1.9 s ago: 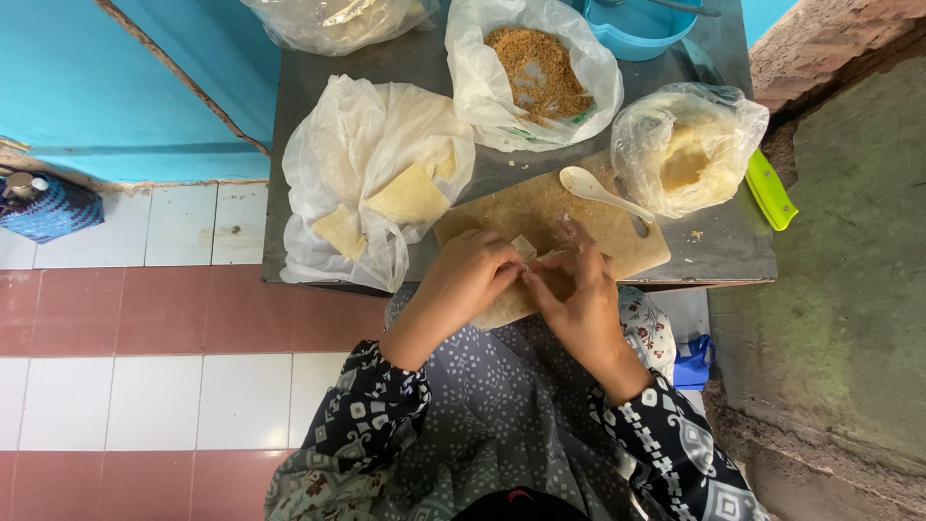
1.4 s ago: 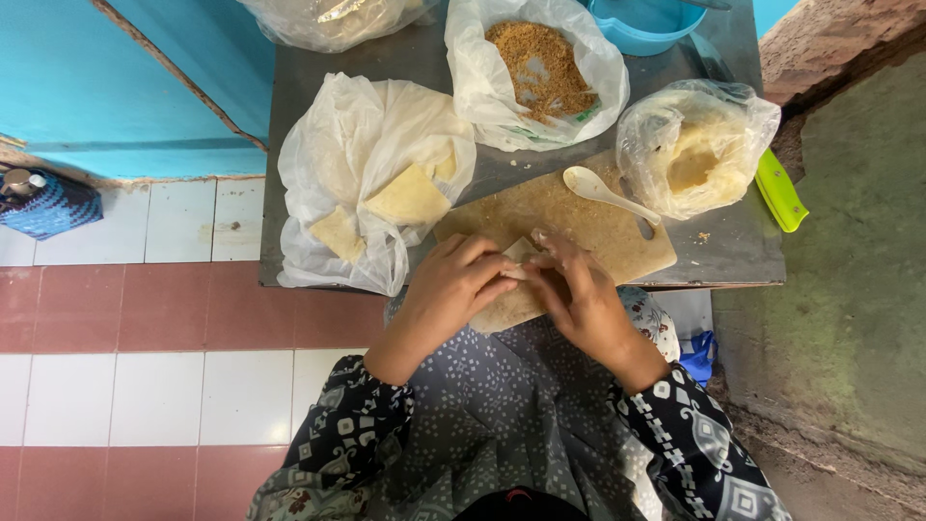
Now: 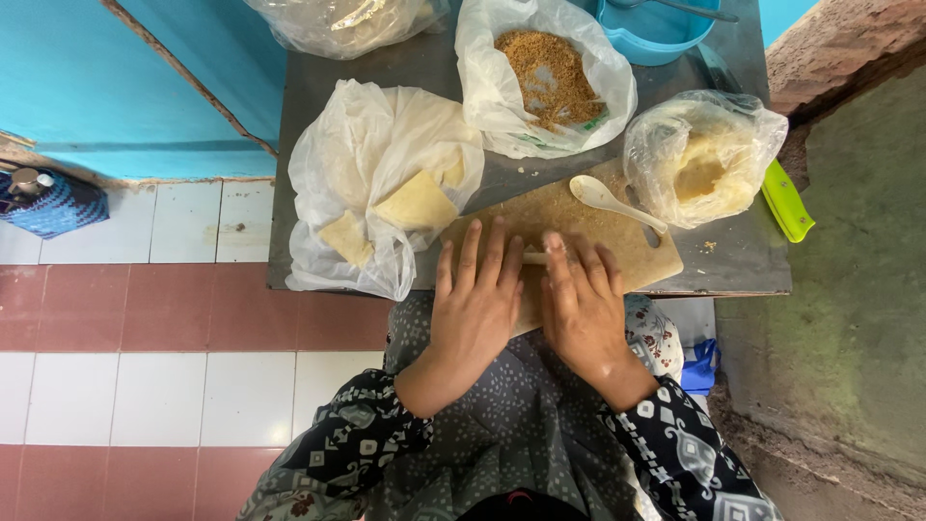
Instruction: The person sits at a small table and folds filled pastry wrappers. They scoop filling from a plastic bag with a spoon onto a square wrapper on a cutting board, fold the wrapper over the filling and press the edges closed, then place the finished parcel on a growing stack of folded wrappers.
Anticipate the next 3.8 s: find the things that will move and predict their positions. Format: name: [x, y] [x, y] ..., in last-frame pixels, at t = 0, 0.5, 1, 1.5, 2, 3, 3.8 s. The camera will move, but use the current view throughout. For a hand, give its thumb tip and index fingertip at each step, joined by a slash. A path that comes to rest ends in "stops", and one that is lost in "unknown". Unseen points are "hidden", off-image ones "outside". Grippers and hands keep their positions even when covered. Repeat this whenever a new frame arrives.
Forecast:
thin pastry wrapper: hidden hidden hidden hidden [454, 176] [530, 151] [535, 260]
stack of pale yellow pastry wrappers: [415, 203] [415, 203] [421, 201] [423, 205] [412, 199] [411, 187] [400, 191]
left hand: [519, 284]/[515, 237] [408, 199]/[384, 166] [422, 215]/[400, 181] [411, 229]/[401, 206] [401, 197]/[386, 178] [386, 186]/[370, 159] [513, 266]/[504, 260]
right hand: [546, 281]/[556, 235] [539, 265]/[549, 210] [519, 162]/[544, 91] [390, 29]/outside [448, 175]/[464, 99] [558, 149]/[584, 100] [678, 217]/[691, 188]

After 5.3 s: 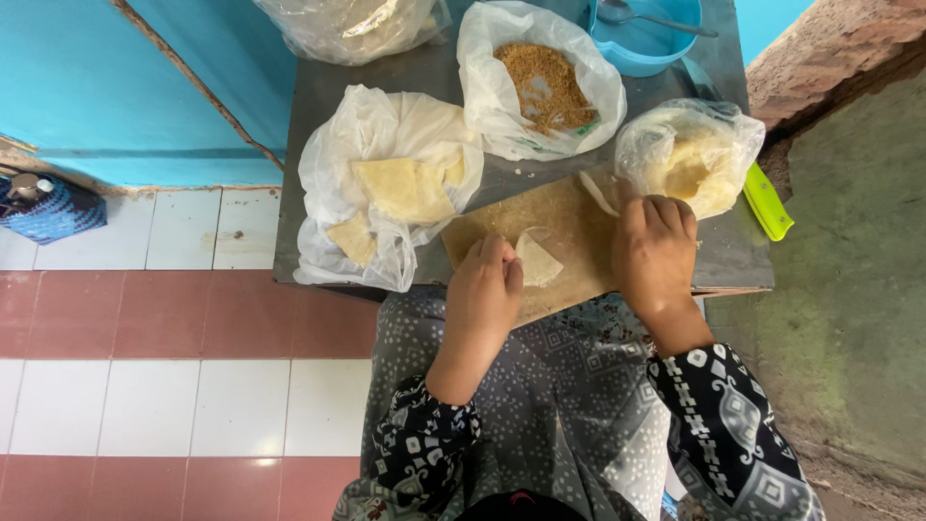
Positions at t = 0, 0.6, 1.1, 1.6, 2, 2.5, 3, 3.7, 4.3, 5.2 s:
white plastic spoon: [608, 201] [557, 78] [576, 90] [568, 269] [558, 274] [552, 272] [627, 217] stops
right hand: [622, 217]/[623, 178] [573, 80]/[570, 38] [595, 105]/[618, 80] [607, 286]/[625, 267] [596, 305]/[575, 276] [593, 315]/[574, 287] [637, 241]/[660, 226] [548, 268]/[567, 218] [551, 292]/[536, 259] [532, 264]/[551, 227]

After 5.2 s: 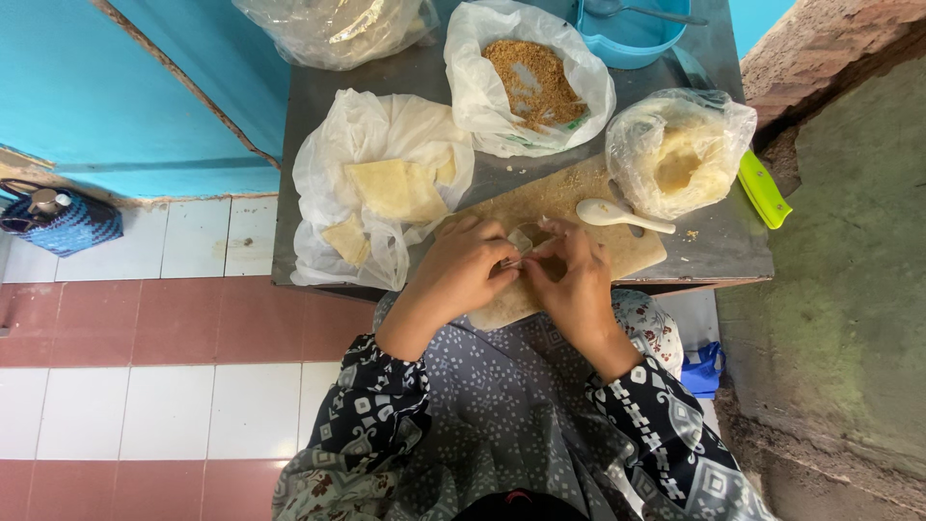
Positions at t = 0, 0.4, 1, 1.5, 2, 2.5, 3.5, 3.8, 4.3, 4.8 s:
thin pastry wrapper: [521, 249] [521, 255] [518, 256] [518, 252] [517, 248] [514, 244] [512, 234] [515, 230] hidden hidden
stack of pale yellow pastry wrappers: [396, 190] [396, 190] [396, 190] [396, 190] [396, 190] [396, 190] [396, 190] [396, 190] [403, 192] [414, 196]
left hand: [514, 270]/[511, 260] [515, 258]/[509, 255] [511, 260]/[502, 256] [506, 263]/[504, 254] [506, 247]/[500, 246] [509, 239]/[501, 236] [456, 211]/[455, 195] [382, 165]/[383, 157] [371, 182]/[365, 174] [376, 197]/[374, 190]
right hand: [528, 260]/[546, 223] [529, 258]/[535, 227] [526, 260]/[543, 210] [522, 267]/[526, 236] [529, 245]/[532, 210] [523, 246]/[520, 204] [521, 244]/[522, 194] [522, 233]/[519, 179] [497, 152]/[490, 94] outside

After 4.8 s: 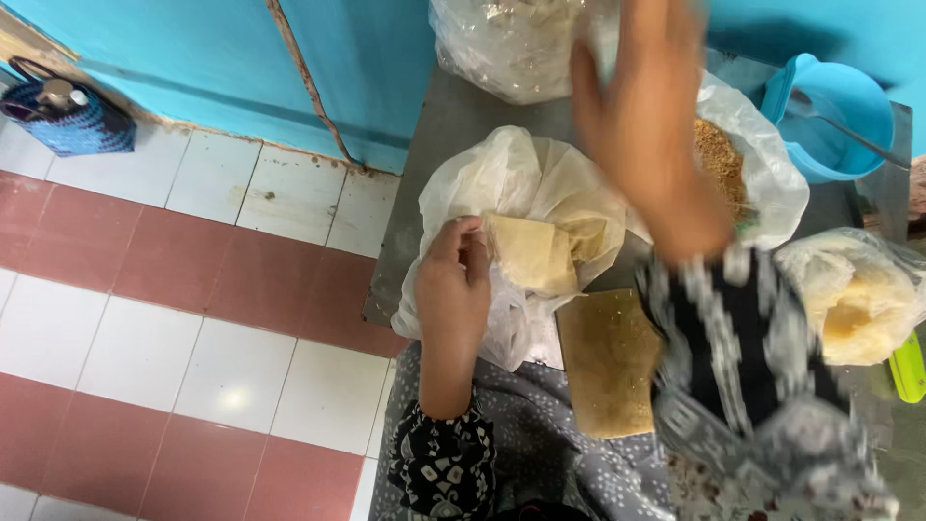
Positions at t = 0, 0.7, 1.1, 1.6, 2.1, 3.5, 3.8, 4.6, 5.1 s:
thin pastry wrapper: hidden [556, 247] [562, 258] [560, 287] hidden [672, 363] stops
small pastry wrapper piece: [452, 288] [452, 288] [452, 288] [452, 288] [452, 288] [452, 288] [453, 274] [500, 279] [469, 276]
stack of pale yellow pastry wrappers: [531, 253] [539, 258] [505, 226] [505, 226] [522, 237] stops
left hand: [481, 237]/[478, 226] [515, 244]/[520, 220] [542, 240]/[541, 226] [534, 244]/[532, 250] [492, 232]/[491, 215] [571, 313]/[574, 299] [451, 266]/[438, 251] [482, 264]/[482, 252] [462, 263]/[463, 251]
right hand: [574, 39]/outside [576, 218]/[607, 162] [580, 225]/[606, 179] [562, 245]/[596, 193] [712, 312]/[747, 296] [828, 318]/[836, 284] [726, 327]/[764, 302] [513, 260]/[547, 221] [571, 234]/[611, 209]

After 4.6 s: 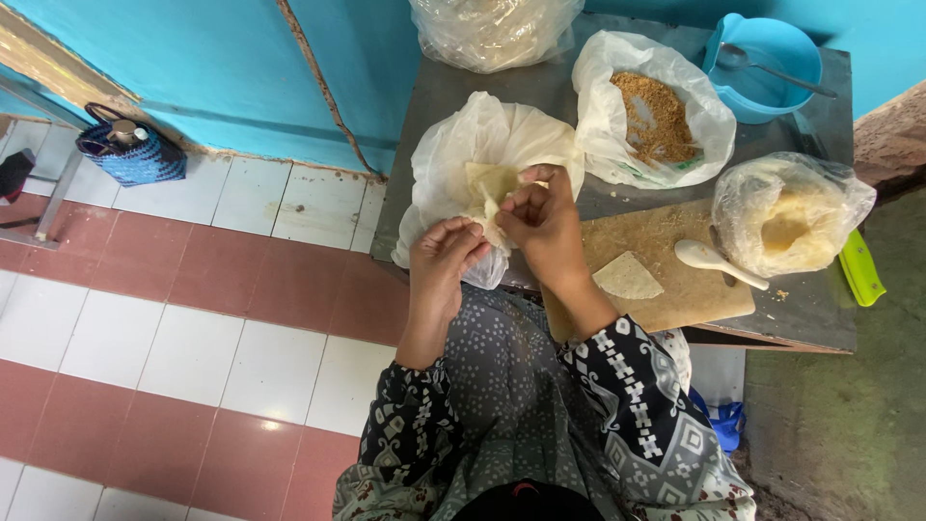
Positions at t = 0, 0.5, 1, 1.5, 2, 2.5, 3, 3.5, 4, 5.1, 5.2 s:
thin pastry wrapper: [628, 278] [628, 278] [628, 278] [628, 278] [628, 278] [628, 278] [628, 278] [628, 278] [640, 289] stops
small pastry wrapper piece: [485, 226] [459, 228] [508, 248] [567, 272] [655, 268] [623, 284] [615, 290] [618, 292] [619, 295] stops
left hand: [473, 222]/[474, 214] [456, 224]/[458, 215] [510, 262]/[507, 245] [544, 269]/[540, 262] [624, 261]/[620, 252] [597, 277]/[606, 275] [597, 279]/[591, 274] [594, 280]/[588, 272] [595, 300]/[606, 286] [594, 280]/[589, 278] [598, 287]/[592, 282]
right hand: [499, 216]/[525, 178] [546, 187]/[576, 159] [536, 266]/[588, 204] [637, 281]/[688, 222] [755, 293]/[847, 250] [654, 292]/[709, 235] [633, 311]/[673, 261] [642, 316]/[681, 268] [671, 310]/[650, 263] [708, 274]/[721, 235] [706, 279]/[720, 238]

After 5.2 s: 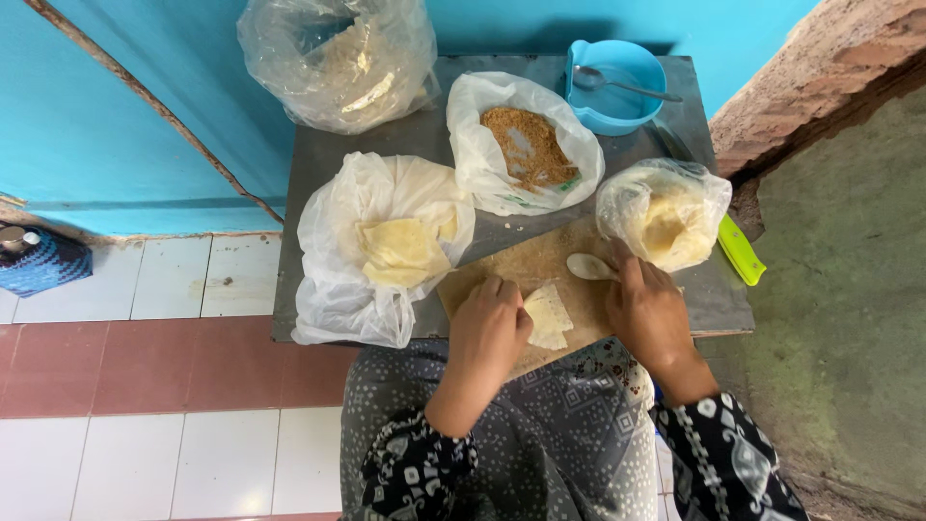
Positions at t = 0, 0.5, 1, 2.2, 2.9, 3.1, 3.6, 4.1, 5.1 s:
white plastic spoon: [605, 271] [554, 150] [538, 127] [554, 319] [607, 269] [610, 266] [565, 177] stops
left hand: [521, 310]/[513, 307] [523, 316]/[514, 306] [534, 316]/[523, 309] [523, 307]/[518, 305] [525, 307]/[524, 304] [528, 313]/[522, 309] [528, 312]/[527, 308] [529, 316]/[526, 308] [504, 333]/[518, 312]
right hand: [617, 281]/[619, 242] [570, 155]/[557, 97] [564, 149]/[545, 92] [591, 354]/[538, 313] [633, 296]/[610, 262] [630, 296]/[614, 264] [583, 179]/[567, 143] [557, 317]/[577, 276] [536, 331]/[548, 309]

